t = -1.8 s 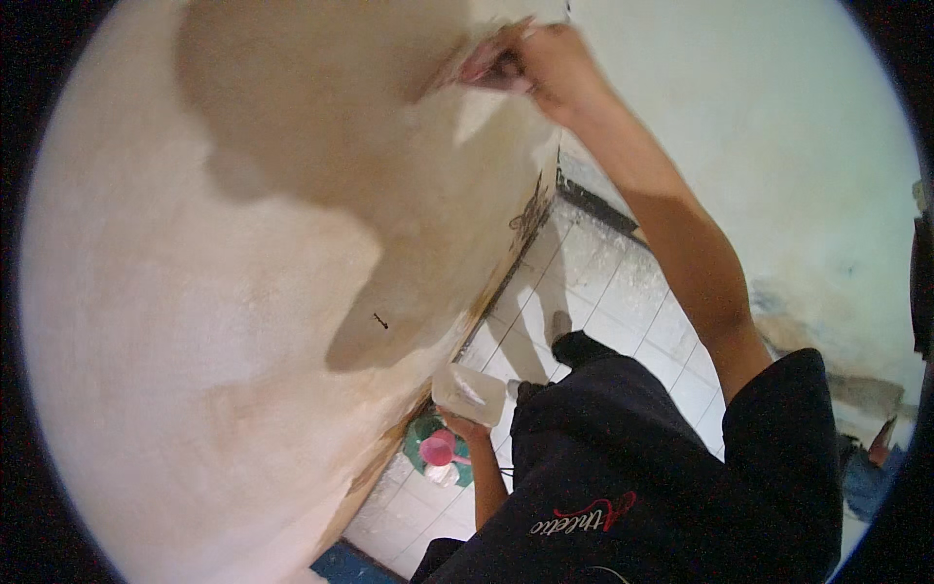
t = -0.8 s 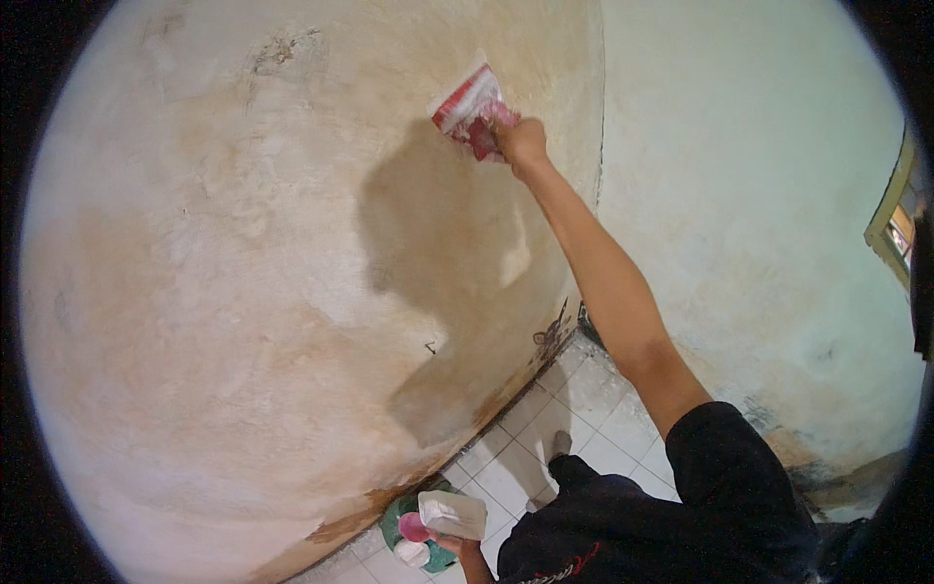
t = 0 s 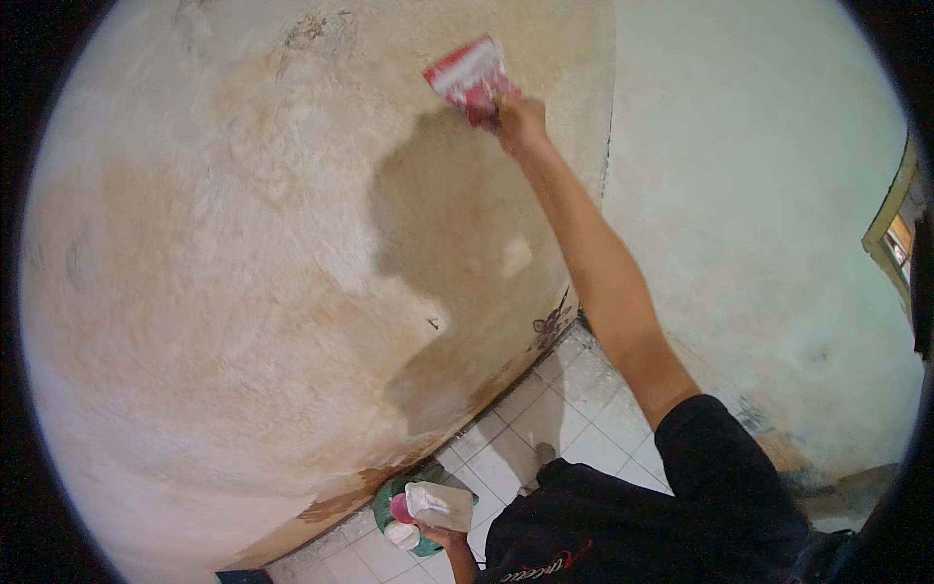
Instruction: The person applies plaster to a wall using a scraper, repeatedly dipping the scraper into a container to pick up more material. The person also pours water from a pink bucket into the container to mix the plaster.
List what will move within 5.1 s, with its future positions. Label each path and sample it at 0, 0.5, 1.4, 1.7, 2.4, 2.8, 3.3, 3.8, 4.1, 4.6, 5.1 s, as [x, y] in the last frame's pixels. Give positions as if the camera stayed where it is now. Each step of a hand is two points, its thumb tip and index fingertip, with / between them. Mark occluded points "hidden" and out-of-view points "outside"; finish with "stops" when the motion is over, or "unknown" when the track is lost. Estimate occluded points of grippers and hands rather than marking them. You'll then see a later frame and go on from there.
red plastic scraper: [471, 82] [505, 59] [461, 200] [478, 203] [519, 245] [516, 146] [517, 154] [537, 164] [395, 261] [485, 482] [523, 269]
translucent plastic plaster container: [439, 505] [423, 486] [431, 473] [437, 461] [442, 466] [440, 479] [419, 493] [392, 527] [390, 531] [440, 497] [435, 504]
left hand: [413, 522]/[418, 495] [399, 495]/[410, 476] [408, 482]/[420, 462] [410, 475]/[424, 454] [415, 479]/[426, 458] [413, 491]/[423, 468] [395, 507]/[404, 485] [370, 536]/[376, 514] [363, 538]/[373, 516] [400, 491]/[421, 473] [398, 504]/[417, 486]
right hand: [492, 87]/[488, 87] [532, 66]/[524, 68] [450, 243]/[454, 216] [503, 218]/[501, 207] [538, 242]/[534, 244] [515, 175]/[514, 158] [517, 180]/[516, 163] [539, 175]/[530, 170] [395, 268]/[391, 259] [498, 478]/[492, 472] [539, 270]/[537, 266]

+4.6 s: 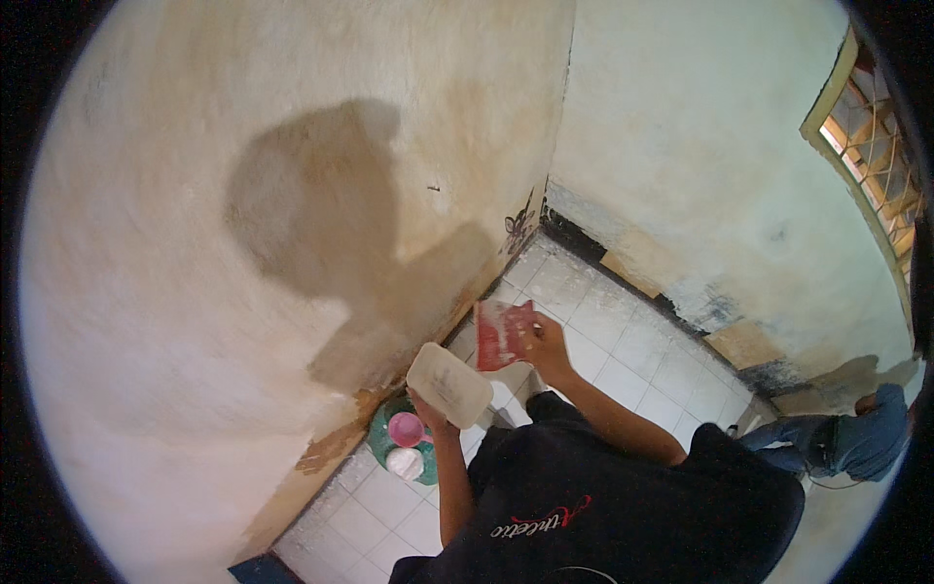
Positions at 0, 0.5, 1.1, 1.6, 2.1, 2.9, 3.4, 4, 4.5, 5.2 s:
red plastic scraper: [505, 333] [494, 158] [492, 146] [529, 133] [525, 71] [410, 384] [382, 423] [389, 409] [381, 433] [390, 400]
translucent plastic plaster container: [450, 385] [446, 394] [423, 407] [435, 407] [432, 376] [416, 373] [397, 392] [402, 407] [410, 397] [401, 409]
left hand: [408, 386]/[424, 364] [408, 403]/[423, 379] [392, 428]/[397, 403] [413, 427]/[413, 400] [398, 397]/[401, 372] [375, 402]/[385, 370] [357, 425]/[369, 393] [365, 431]/[377, 401] [370, 431]/[380, 405] [360, 438]/[367, 406]
right hand: [518, 324]/[510, 322] [509, 158]/[507, 154] [502, 134]/[497, 131] [532, 125]/[529, 127] [542, 79]/[535, 74] [425, 381]/[421, 373] [395, 421]/[393, 412] [400, 414]/[397, 405] [397, 433]/[393, 424] [403, 400]/[392, 389]

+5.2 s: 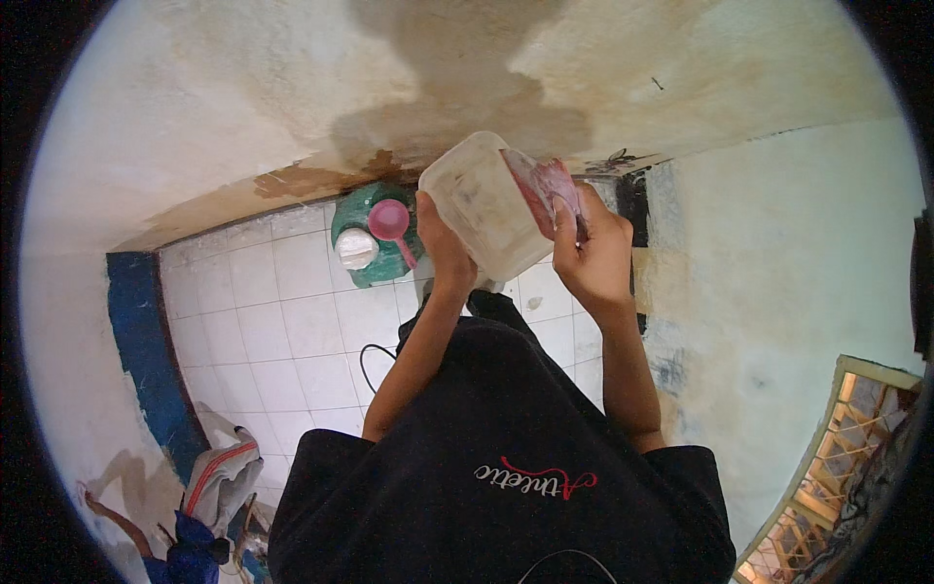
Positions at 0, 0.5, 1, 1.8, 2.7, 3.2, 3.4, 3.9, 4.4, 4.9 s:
red plastic scraper: [543, 193] [556, 201] [517, 229] [591, 184] [591, 186] [583, 182] [533, 222] [571, 237] [579, 258] [563, 243]
translucent plastic plaster container: [487, 204] [506, 223] [502, 190] hidden hidden hidden hidden hidden hidden hidden
left hand: [419, 195]/[450, 172] [426, 194]/[485, 168] [404, 200]/[464, 159] unknown
right hand: [558, 205]/[556, 186] [582, 203]/[580, 203] [564, 268]/[554, 240] [609, 223]/[606, 200] [615, 227]/[613, 203] [601, 240]/[597, 202] [563, 259]/[562, 226] [586, 281]/[590, 249] [583, 297]/[579, 289] [576, 288]/[576, 267]

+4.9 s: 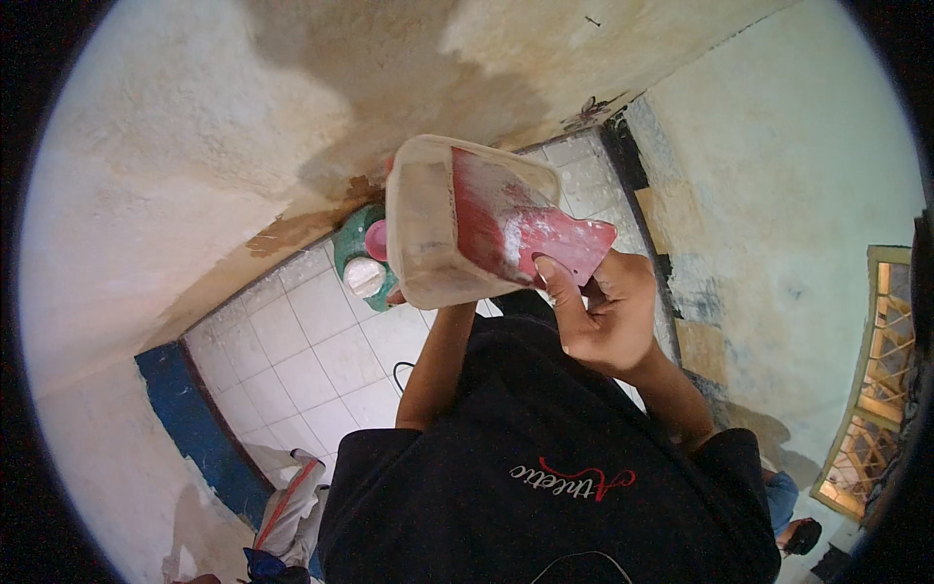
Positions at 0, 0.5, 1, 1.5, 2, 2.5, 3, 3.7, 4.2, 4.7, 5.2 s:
red plastic scraper: [520, 225] [540, 213] [541, 218] [530, 230] [527, 237] [531, 234] [569, 222] [584, 199] [532, 227] [525, 209] [495, 238]
translucent plastic plaster container: hidden hidden [506, 218] [521, 226] [524, 237] [517, 237] [517, 233] [534, 226] [534, 209] [521, 216] [519, 215]
right hand: [549, 268]/[541, 246] [581, 235]/[578, 197] [573, 238]/[569, 204] [566, 241]/[556, 200] [558, 247]/[552, 199] [555, 249]/[548, 204] [595, 236]/[589, 195] [606, 211]/[604, 178] [560, 257]/[544, 226] [557, 260]/[545, 219] [541, 271]/[518, 236]

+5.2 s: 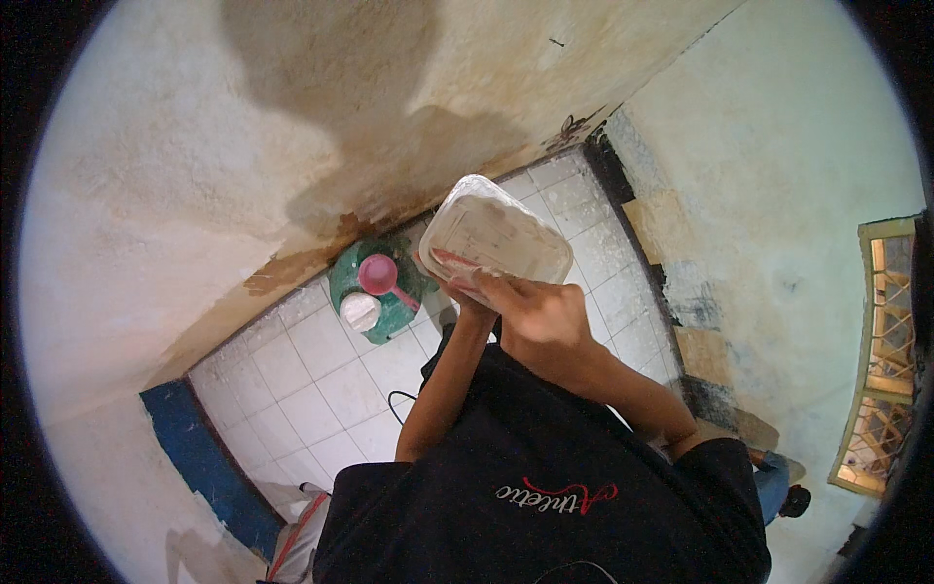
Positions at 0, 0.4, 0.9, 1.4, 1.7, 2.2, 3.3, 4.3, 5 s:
red plastic scraper: [464, 269] [488, 245] [509, 210] [497, 225] [464, 259] [481, 221] [517, 253] [526, 268] [536, 265]
translucent plastic plaster container: [493, 242] [496, 240] [480, 240] [478, 230] [486, 220] [484, 227] [511, 257] [519, 271] [497, 262]
left hand: [412, 314]/[427, 245] [421, 262]/[464, 219] [413, 246]/[457, 205] [406, 238]/[453, 195] [408, 246]/[439, 199] [421, 236]/[459, 199] [469, 237]/[499, 222] [457, 229]/[515, 226] [444, 229]/[489, 220]
right hand: [512, 296]/[484, 265] [513, 296]/[494, 256] [540, 247]/[533, 205] [538, 252]/[518, 220] [506, 282]/[488, 257] [522, 259]/[499, 224] [536, 258]/[544, 252] [544, 268]/[536, 259] [556, 262]/[539, 257]

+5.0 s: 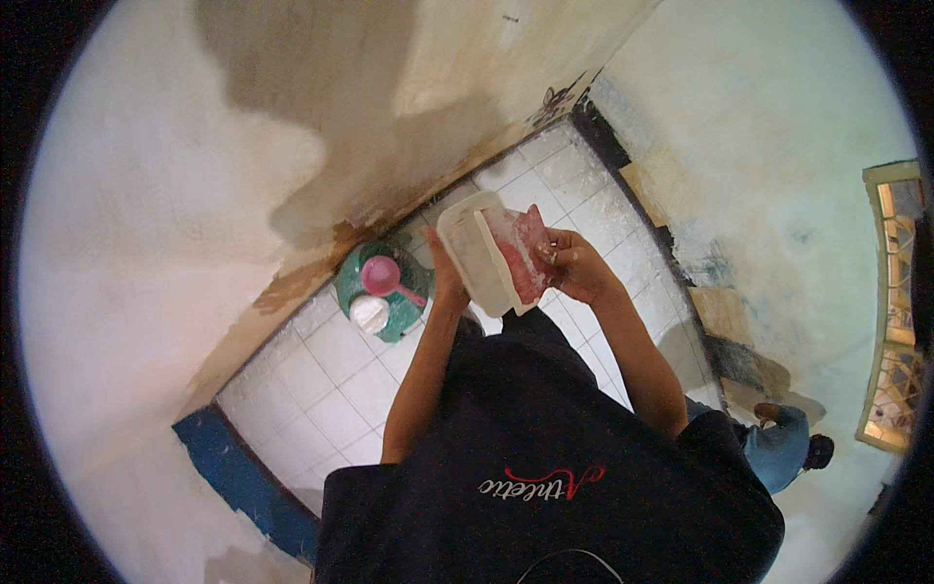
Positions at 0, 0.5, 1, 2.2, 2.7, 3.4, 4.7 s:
red plastic scraper: [521, 253] [561, 263] [571, 256] [576, 107] [585, 62] [553, 87] [565, 91]
translucent plastic plaster container: [486, 253] [419, 274] [397, 279] [503, 167] [505, 166] [492, 178] [468, 210]
left hand: [427, 228]/[472, 210] [393, 264]/[423, 249] [379, 264]/[402, 251] [488, 145]/[503, 145] [492, 148]/[502, 148] [479, 161]/[491, 165] [457, 195]/[467, 195]
right hand: [540, 247]/[524, 243] [581, 269]/[563, 258] [590, 266]/[577, 257] [578, 111]/[575, 111] [589, 62]/[583, 64] [557, 97]/[553, 95] [566, 103]/[565, 97]

